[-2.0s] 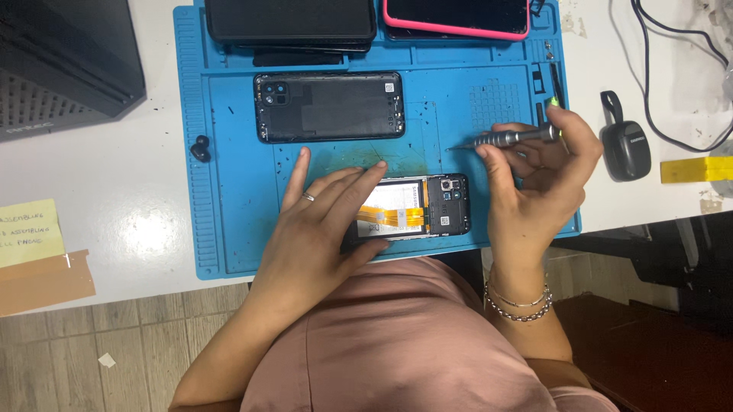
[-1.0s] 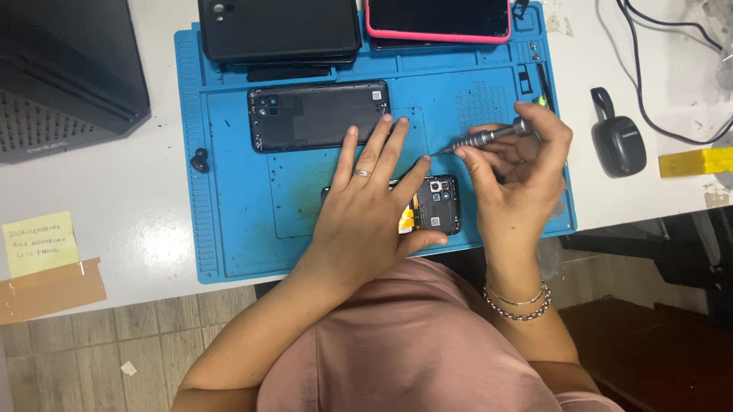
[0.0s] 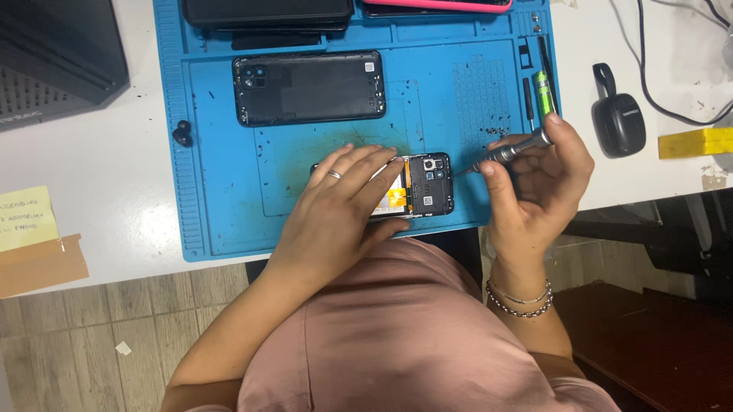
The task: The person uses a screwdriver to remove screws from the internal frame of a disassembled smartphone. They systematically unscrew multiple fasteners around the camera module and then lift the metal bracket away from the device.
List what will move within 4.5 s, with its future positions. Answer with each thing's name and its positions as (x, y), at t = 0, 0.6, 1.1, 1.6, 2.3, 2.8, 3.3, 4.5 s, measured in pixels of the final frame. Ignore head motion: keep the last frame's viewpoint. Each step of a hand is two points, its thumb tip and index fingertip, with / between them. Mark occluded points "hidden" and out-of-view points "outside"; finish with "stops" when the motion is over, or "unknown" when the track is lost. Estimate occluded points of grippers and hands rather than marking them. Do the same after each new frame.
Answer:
gray metal precision screwdriver: (508, 151) (505, 151) (498, 154) (492, 152) (486, 156) (484, 163) (488, 153) (493, 156)
right hand: (489, 161)/(555, 122) (483, 160)/(545, 123) (466, 166)/(528, 127) (458, 172)/(523, 122) (470, 171)/(517, 126) (477, 173)/(512, 131) (494, 160)/(515, 122) (468, 169)/(527, 131)

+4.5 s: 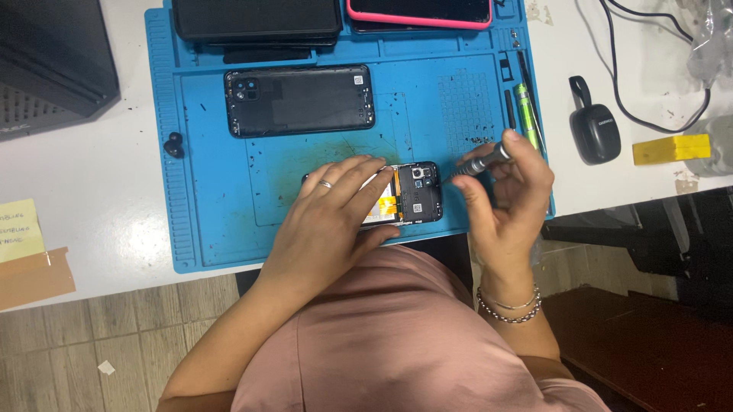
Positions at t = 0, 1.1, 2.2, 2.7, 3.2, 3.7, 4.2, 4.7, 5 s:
right hand: (456, 177)/(510, 140) (455, 188)/(501, 140) (463, 187)/(501, 152) (445, 186)/(502, 147) (454, 182)/(509, 149) (466, 185)/(506, 146) (469, 182)/(505, 143) (469, 176)/(509, 133) (460, 181)/(499, 142)

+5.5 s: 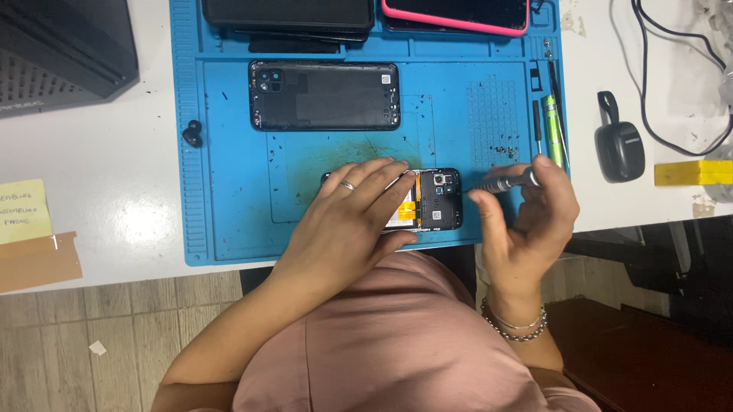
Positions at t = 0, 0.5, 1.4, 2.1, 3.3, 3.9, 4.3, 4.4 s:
right hand: (477, 194)/(547, 169) (494, 194)/(539, 162) (482, 201)/(534, 162) (476, 194)/(541, 157) (485, 187)/(549, 157) (483, 194)/(533, 157) (481, 196)/(543, 153) (484, 185)/(551, 149)

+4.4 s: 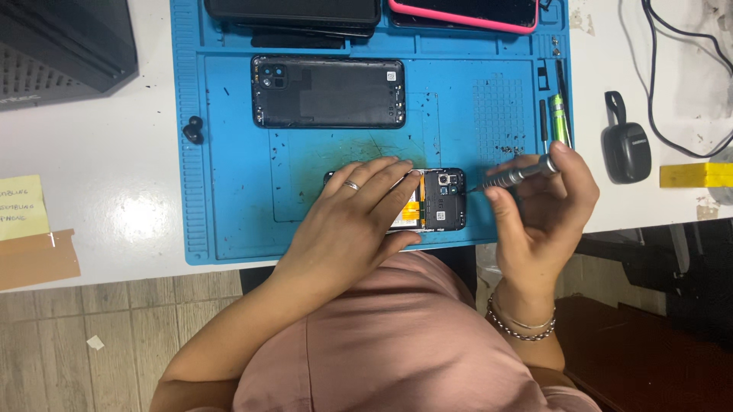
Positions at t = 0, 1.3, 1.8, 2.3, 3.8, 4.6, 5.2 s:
right hand: (492, 185)/(562, 150) (496, 197)/(543, 159) (503, 189)/(561, 150) (500, 190)/(561, 150) (497, 187)/(555, 152) (496, 186)/(569, 150) (505, 191)/(545, 158)

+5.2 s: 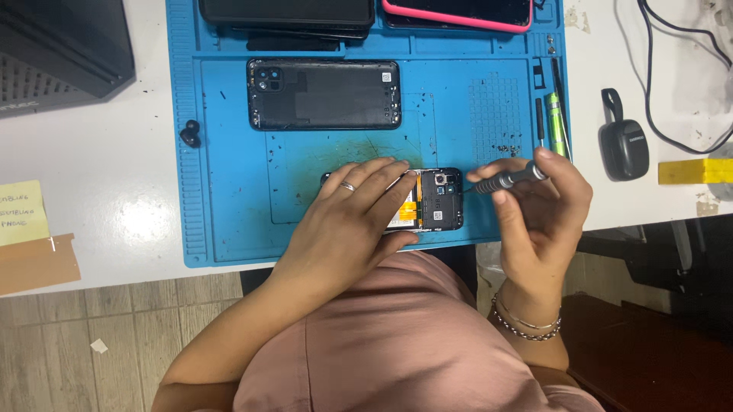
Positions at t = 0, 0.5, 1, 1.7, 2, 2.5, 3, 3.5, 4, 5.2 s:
gray metal precision screwdriver: (506, 180) (511, 172) (508, 178) (503, 177) (504, 174) (509, 177) (518, 176) (513, 187) (508, 196) (514, 200)
right hand: (499, 191)/(537, 158) (489, 190)/(545, 144) (479, 189)/(550, 150) (491, 189)/(539, 147) (484, 188)/(531, 148) (487, 190)/(538, 157) (489, 186)/(554, 155) (484, 200)/(549, 159) (483, 208)/(541, 171) (490, 222)/(556, 176)

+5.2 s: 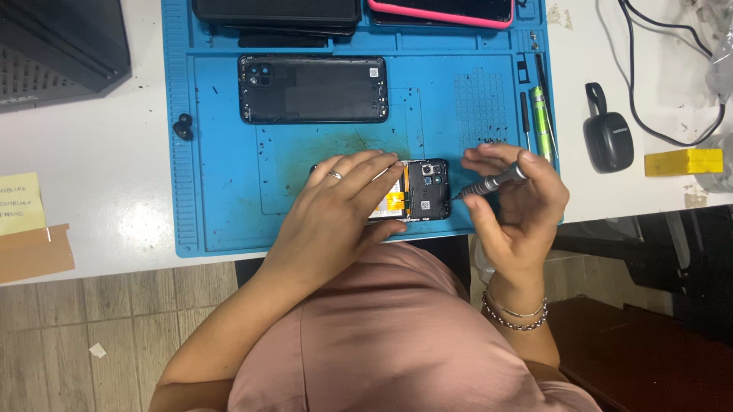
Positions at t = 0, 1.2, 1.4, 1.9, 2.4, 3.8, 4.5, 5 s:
gray metal precision screwdriver: (491, 183) (492, 184) (493, 185) (494, 186) (493, 187) (484, 123) (527, 137) (500, 192)
left hand: (404, 225)/(403, 166) (403, 225)/(402, 167) (402, 225)/(401, 166) (403, 225)/(402, 167) (403, 226)/(401, 166) (429, 217)/(412, 152) (436, 211)/(414, 136) (414, 225)/(414, 172)
right hand: (470, 207)/(529, 157) (482, 202)/(527, 158) (494, 194)/(526, 159) (496, 197)/(529, 161) (492, 200)/(534, 163) (470, 127)/(532, 104) (505, 137)/(582, 117) (493, 199)/(542, 166)

